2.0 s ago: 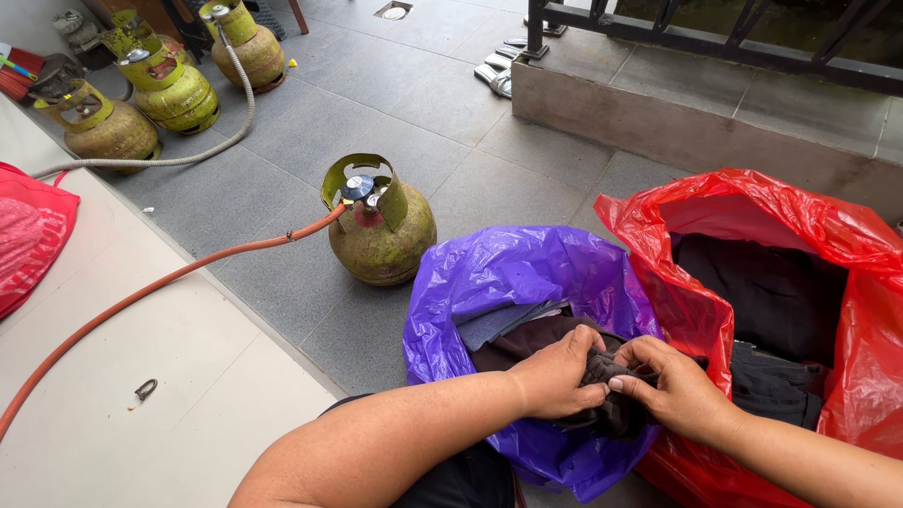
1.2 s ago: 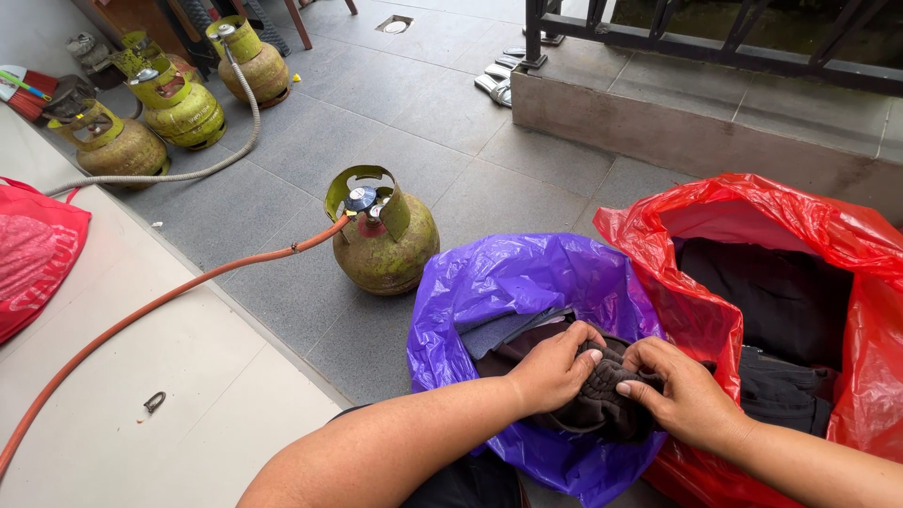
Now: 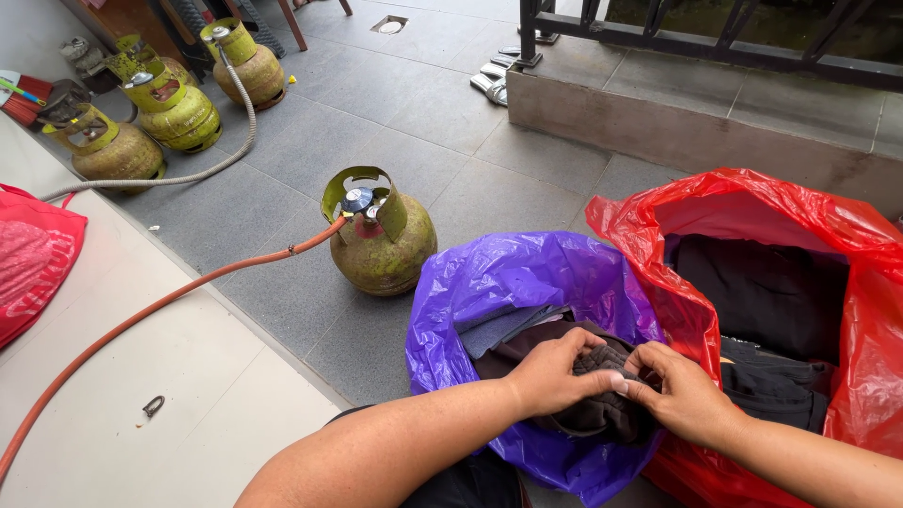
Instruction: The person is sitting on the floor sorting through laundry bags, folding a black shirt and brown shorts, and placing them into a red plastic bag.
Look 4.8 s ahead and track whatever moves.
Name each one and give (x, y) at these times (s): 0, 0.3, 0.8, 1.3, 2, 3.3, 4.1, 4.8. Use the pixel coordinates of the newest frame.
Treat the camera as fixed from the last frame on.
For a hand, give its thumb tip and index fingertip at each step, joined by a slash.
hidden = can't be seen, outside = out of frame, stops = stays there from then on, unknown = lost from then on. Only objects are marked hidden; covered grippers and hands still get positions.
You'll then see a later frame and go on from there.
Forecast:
dark brown shorts: (595, 395) (599, 382) (600, 383) (601, 382) (602, 380) (594, 369) (545, 320) (544, 322)
left hand: (614, 384)/(596, 347) (604, 425)/(593, 353) (597, 410)/(591, 350) (596, 410)/(595, 354) (592, 414)/(597, 364) (594, 373)/(594, 326) (523, 277)/(509, 246) (528, 284)/(506, 250)
right hand: (616, 385)/(633, 385) (623, 395)/(627, 384) (620, 393)/(623, 381) (615, 401)/(624, 374) (610, 416)/(613, 380) (599, 383)/(602, 351) (617, 361)/(623, 322) (618, 356)/(612, 335)

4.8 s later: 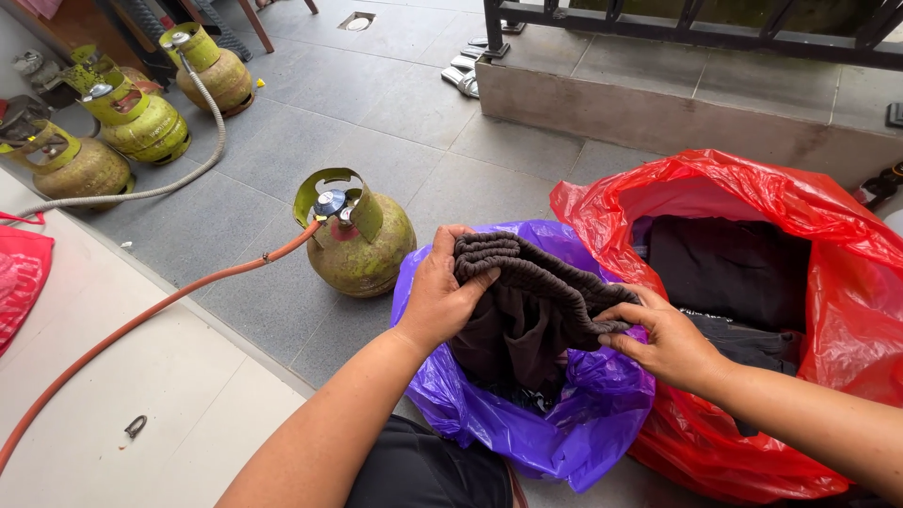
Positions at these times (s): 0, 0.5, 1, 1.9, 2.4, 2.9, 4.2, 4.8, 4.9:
dark brown shorts: (522, 310) (531, 296) (573, 269) (558, 296) (566, 305) (566, 298) (567, 352) (556, 348) (558, 350)
left hand: (502, 274)/(479, 240) (489, 263)/(467, 228) (466, 253)/(462, 223) (500, 290)/(504, 245) (508, 294)/(490, 256) (488, 301)/(492, 253) (574, 348)/(556, 297) (533, 328)/(562, 303) (541, 336)/(557, 299)
right hand: (598, 339)/(592, 319) (650, 285)/(647, 275) (678, 215)/(637, 150) (672, 277)/(677, 259) (671, 282)/(665, 258) (701, 249)/(686, 209) (576, 330)/(571, 310) (587, 334)/(588, 321) (590, 334)/(592, 322)

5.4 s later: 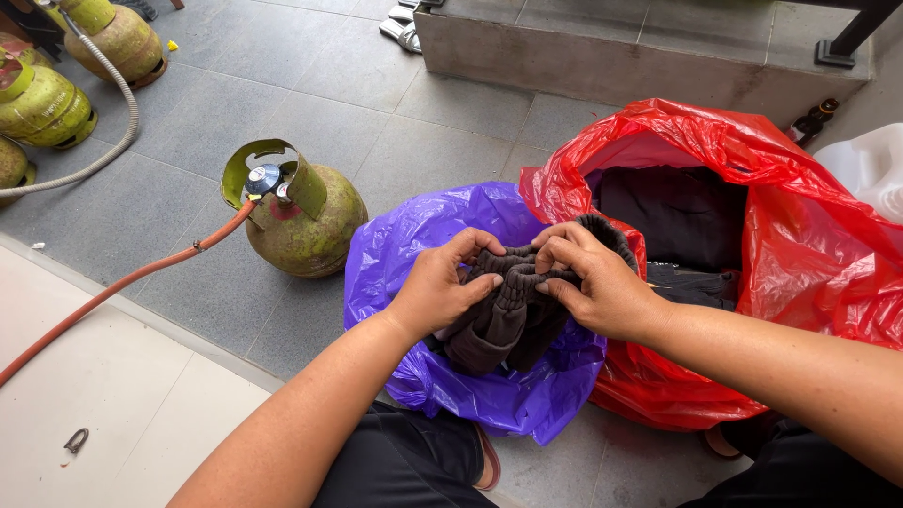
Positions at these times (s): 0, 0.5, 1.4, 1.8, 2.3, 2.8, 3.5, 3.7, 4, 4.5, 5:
dark brown shorts: (508, 303) (510, 309) (511, 307) (511, 308) (509, 316) (508, 314) (511, 318) (511, 318) (512, 320) (515, 322) (517, 309)
left hand: (497, 284)/(498, 254) (502, 285)/(509, 255) (496, 285)/(507, 259) (500, 288)/(513, 263) (504, 291)/(515, 263) (502, 287)/(515, 260) (508, 292)/(513, 265) (507, 290)/(512, 266) (506, 293)/(515, 269) (506, 294)/(517, 273) (527, 326)/(517, 266)
right hand: (542, 286)/(541, 276) (540, 290)/(541, 284) (535, 295)/(532, 292) (532, 302)/(516, 277) (536, 296)/(521, 285) (533, 296)/(532, 283) stops

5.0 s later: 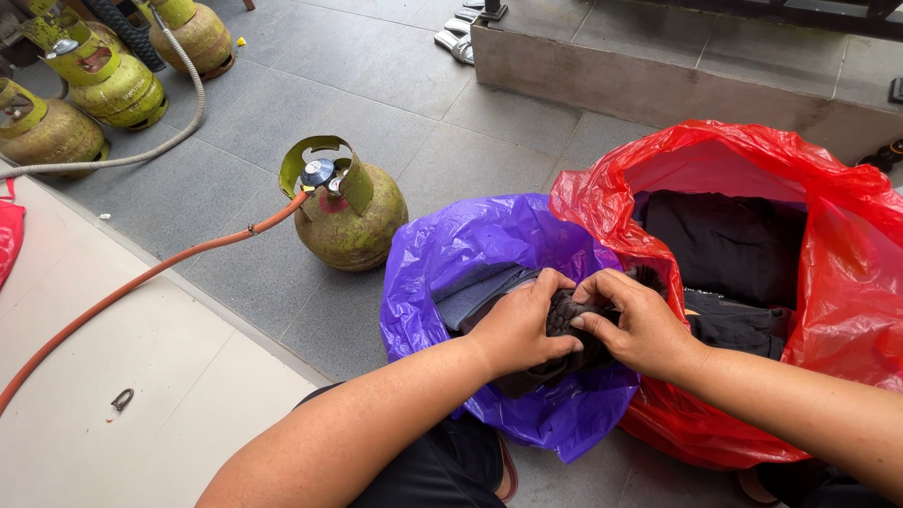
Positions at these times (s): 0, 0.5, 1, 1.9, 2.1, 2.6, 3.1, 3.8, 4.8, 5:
dark brown shorts: (564, 327) (563, 321) (568, 328) (567, 337) (567, 342) (569, 339) (564, 323) (534, 302) (547, 274) (556, 250)
left hand: (573, 345)/(568, 285) (562, 330)/(561, 274) (564, 331)/(568, 281) (565, 337)/(565, 304) (561, 334)/(567, 301) (564, 332)/(571, 294) (556, 330)/(563, 276) (501, 278)/(500, 231) (490, 255)/(464, 206) (469, 247)/(465, 198)
right hand: (576, 320)/(578, 304) (575, 327)/(584, 292) (578, 338)/(582, 310) (578, 339)/(582, 314) (577, 340)/(583, 304) (577, 339)/(585, 308) (574, 337)/(580, 290) (610, 337)/(606, 291) (652, 238)/(660, 215) (672, 205)/(660, 139)

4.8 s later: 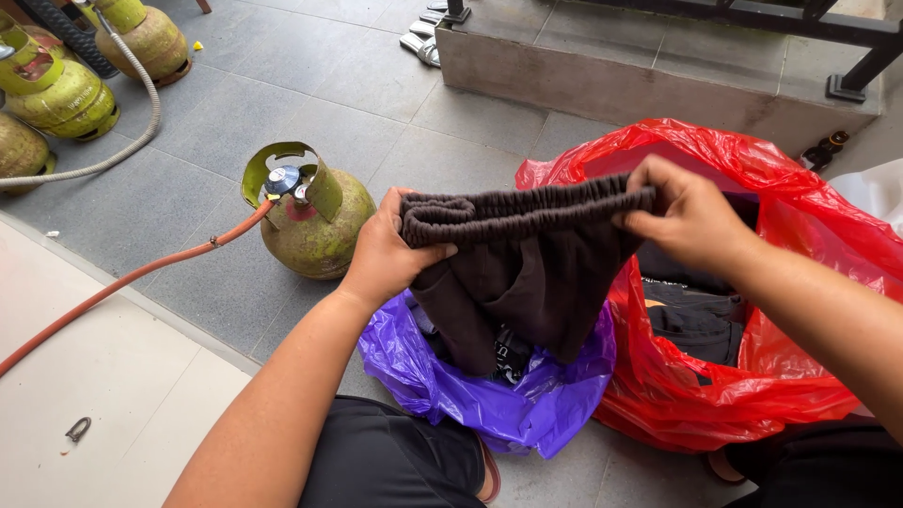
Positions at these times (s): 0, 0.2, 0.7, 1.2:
dark brown shorts: (515, 268) (522, 244) (502, 269) (516, 241)
left hand: (458, 251)/(429, 203) (435, 244)/(429, 194) (423, 265)/(429, 216) (441, 239)/(437, 194)
right hand: (616, 228)/(621, 206) (631, 195)/(618, 131) (624, 205)/(601, 189) (660, 181)/(636, 162)

